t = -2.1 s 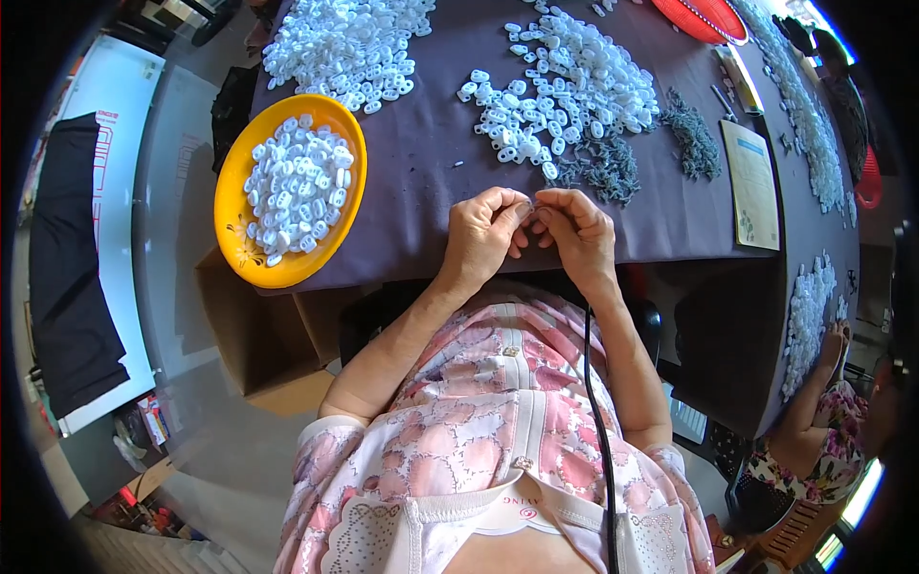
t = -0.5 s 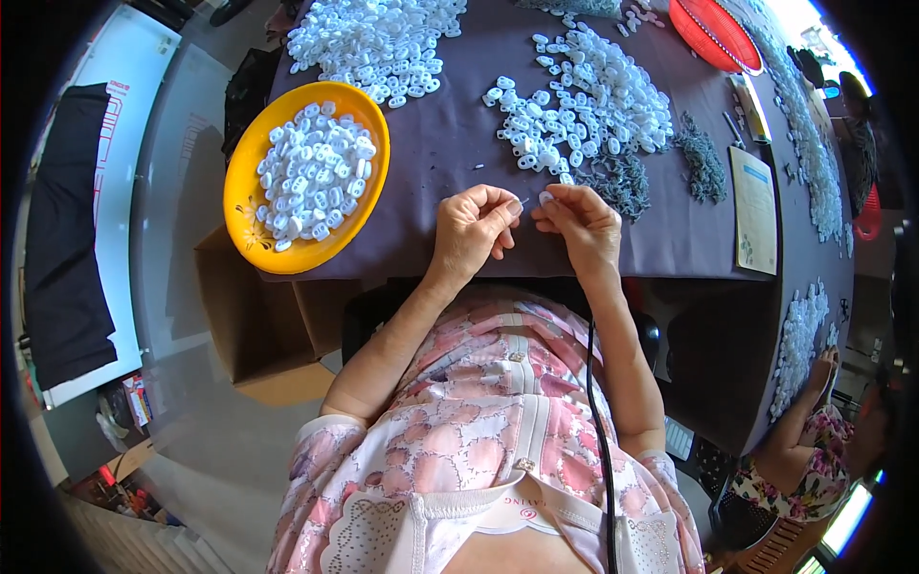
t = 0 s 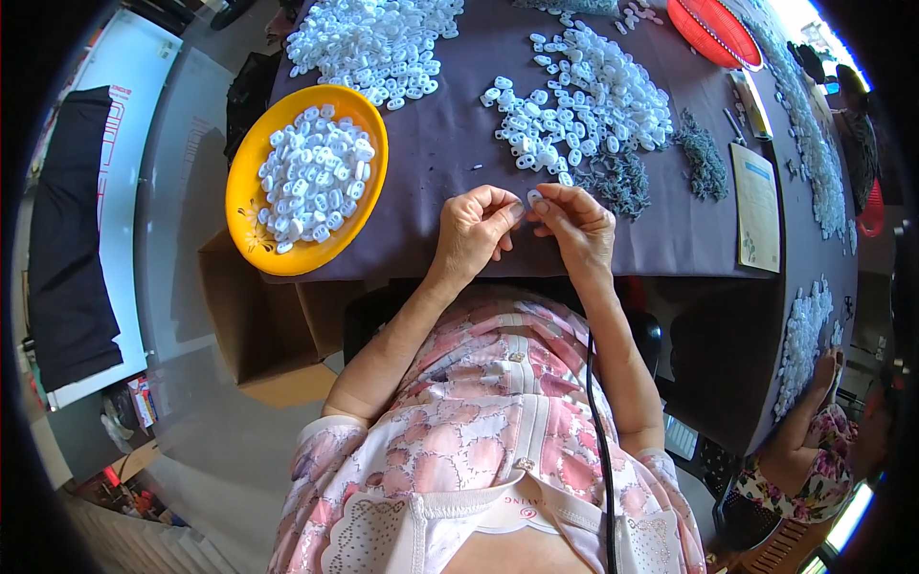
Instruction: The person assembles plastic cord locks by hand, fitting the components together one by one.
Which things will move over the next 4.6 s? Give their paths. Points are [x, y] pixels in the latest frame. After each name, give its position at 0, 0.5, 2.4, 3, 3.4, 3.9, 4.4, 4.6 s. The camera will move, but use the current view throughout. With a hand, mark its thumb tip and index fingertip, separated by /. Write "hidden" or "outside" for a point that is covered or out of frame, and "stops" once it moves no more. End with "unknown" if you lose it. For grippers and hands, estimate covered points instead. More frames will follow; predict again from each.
white oval cord lock housing: [534, 198] [528, 200] hidden hidden [550, 222] [465, 179] hidden hidden
left hand: [520, 203]/[520, 208] [523, 202]/[524, 206] [535, 227]/[540, 226] [538, 222]/[538, 220] [542, 215]/[537, 217] [456, 179]/[452, 183] [453, 166]/[449, 162] [538, 182]/[539, 178]
right hand: [538, 201]/[537, 189] [536, 204]/[532, 191] [557, 234]/[554, 226] [555, 235]/[553, 220] [549, 236]/[556, 212] [590, 211]/[591, 206] stops

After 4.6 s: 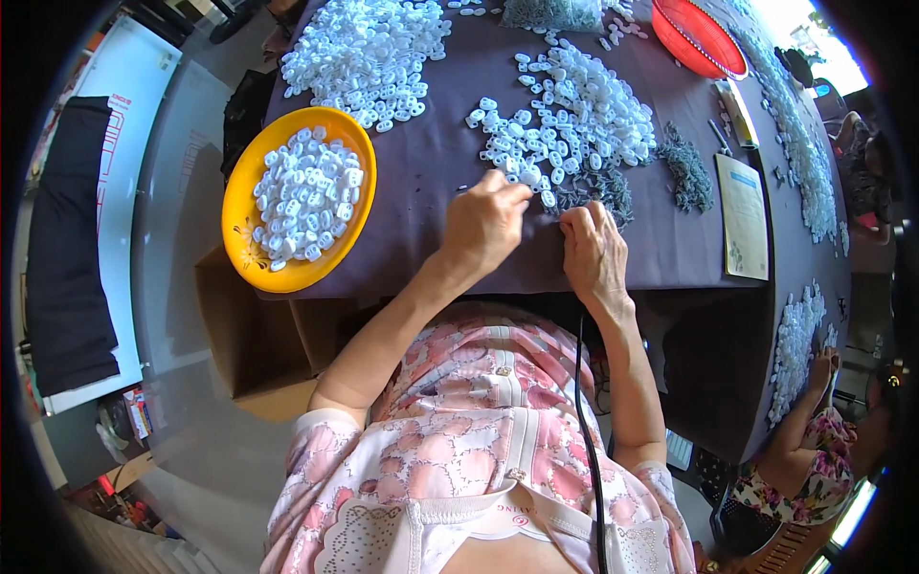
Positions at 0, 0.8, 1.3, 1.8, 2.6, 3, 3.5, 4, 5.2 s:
white oval cord lock housing: [549, 198] [549, 198] [549, 198] [549, 198] [549, 198] [549, 198] [548, 197] [549, 197] [527, 219]
white cord lock plunger: hidden hidden [530, 200] [526, 234] [525, 240] [523, 236] stops
small metal spring: hidden hidden [554, 225] [537, 231] [532, 238] [533, 233] [530, 227] [530, 228] hidden
left hand: [522, 201]/[523, 197] [541, 192]/[546, 184] [530, 199]/[527, 196] [525, 227]/[528, 228] [527, 237]/[529, 238] [526, 235]/[527, 235] [522, 227]/[521, 229] stops
right hand: [568, 225]/[569, 219] [570, 230]/[571, 225] [567, 231]/[566, 226] [540, 239]/[542, 228] [539, 244]/[540, 233] [540, 237]/[545, 223] [555, 201]/[564, 199] [556, 201]/[558, 190] [534, 225]/[535, 213]

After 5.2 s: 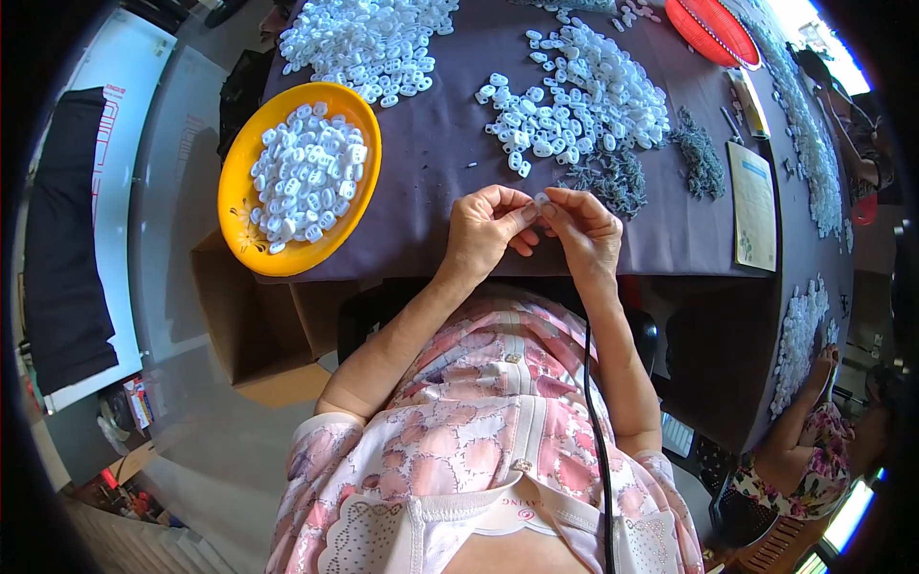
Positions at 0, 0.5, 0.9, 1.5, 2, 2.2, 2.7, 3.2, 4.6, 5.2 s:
left hand: [537, 204]/[536, 207] [535, 209]/[537, 207] [532, 216]/[539, 208] [530, 218]/[536, 217] [530, 221]/[536, 214] [531, 226]/[536, 219] [528, 218]/[536, 207] [536, 219]/[535, 212] [532, 203]/[528, 204] [528, 201]/[526, 207]
right hand: [545, 206]/[546, 194] [547, 211]/[547, 197] [552, 223]/[551, 213] [552, 226]/[546, 216] [549, 228]/[547, 221] [549, 231]/[547, 224] [550, 222]/[545, 211] [558, 209]/[559, 199] [547, 206]/[549, 195] [539, 209]/[538, 199]

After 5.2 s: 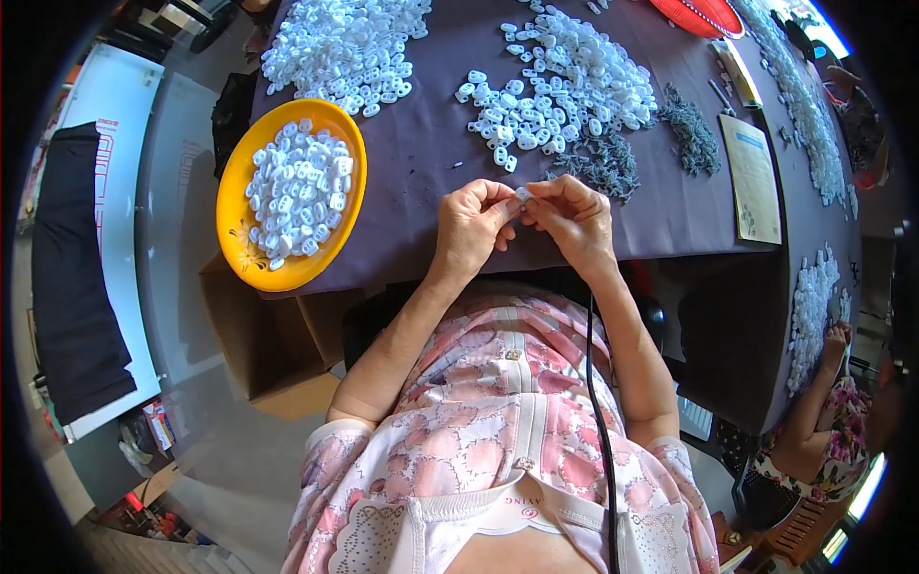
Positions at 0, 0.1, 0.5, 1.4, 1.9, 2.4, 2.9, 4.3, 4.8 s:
white oval cord lock housing: [523, 194] [523, 192] [526, 192] [537, 192] [552, 191] stops
white cord lock plunger: [515, 204] [516, 204] [519, 203] [517, 198] [526, 205] [527, 205] [534, 195] [548, 197] [540, 203]
left hand: [518, 196]/[517, 201] [517, 195]/[517, 201] [520, 197]/[520, 198] [513, 193]/[511, 199] [520, 197]/[520, 207] [521, 198]/[523, 206] [532, 197]/[533, 185] [540, 194]/[534, 197] [525, 190]/[521, 180]
right hand: [531, 202]/[528, 193] [531, 201]/[528, 192] [532, 198]/[529, 189] [541, 199]/[542, 187] [559, 197]/[556, 183] stops

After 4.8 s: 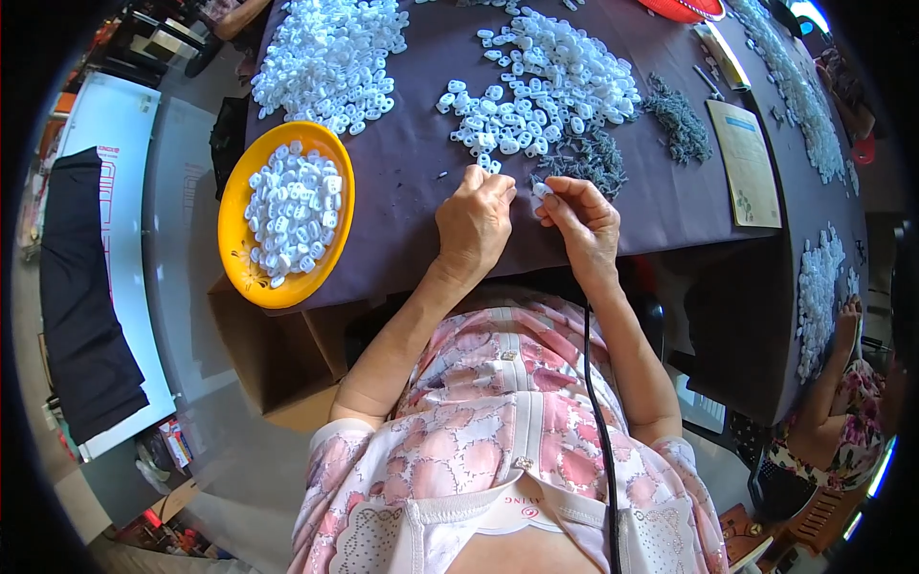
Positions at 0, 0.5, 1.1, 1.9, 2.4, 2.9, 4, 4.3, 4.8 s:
white oval cord lock housing: [541, 191] [527, 200] [523, 201] [542, 211] stops
white cord lock plunger: [527, 206] [519, 213] [518, 214] stops
left hand: [512, 194]/[508, 185] [512, 202]/[515, 209] [512, 206]/[517, 209] [507, 200]/[511, 209] [510, 201]/[513, 208] [508, 202]/[510, 208] [510, 207]/[514, 212] stops
right hand: [548, 197]/[546, 182] [533, 206]/[530, 194] [533, 206]/[528, 195] [549, 194]/[545, 189] [550, 187]/[549, 181] [531, 204]/[525, 198] [523, 209]/[518, 206] [524, 212]/[520, 211] [527, 212]/[521, 204]

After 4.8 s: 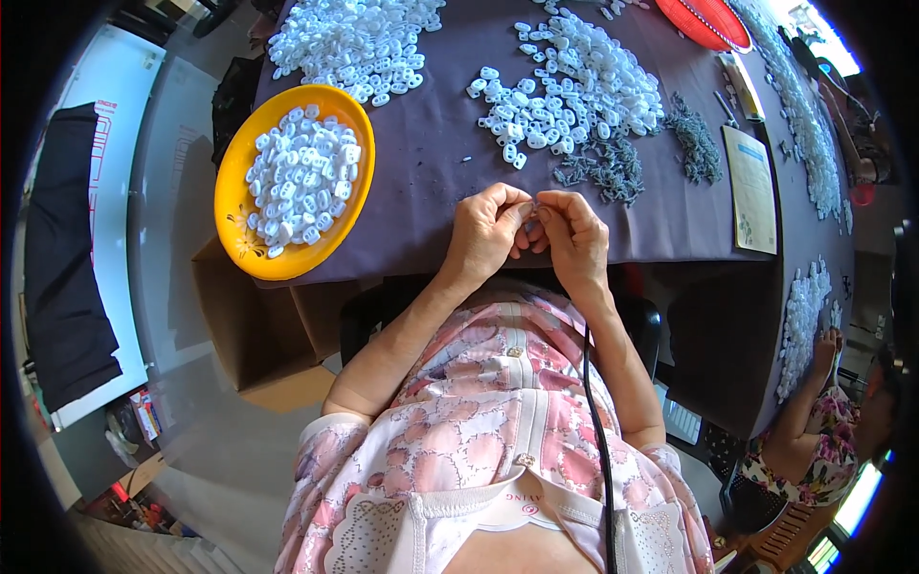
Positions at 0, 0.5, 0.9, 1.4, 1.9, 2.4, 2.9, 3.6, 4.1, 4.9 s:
white oval cord lock housing: [558, 209] [558, 209] [558, 209] [557, 195] [546, 197] [541, 198] [540, 198] [535, 200] [536, 195] hidden
right hand: [545, 208]/[540, 199] [545, 211]/[537, 203] [577, 206]/[573, 190] [561, 198]/[560, 190] [549, 201]/[548, 190] [546, 203]/[543, 191] [546, 206]/[543, 191] [539, 207]/[538, 194] [542, 207]/[538, 188] [556, 218]/[544, 204]

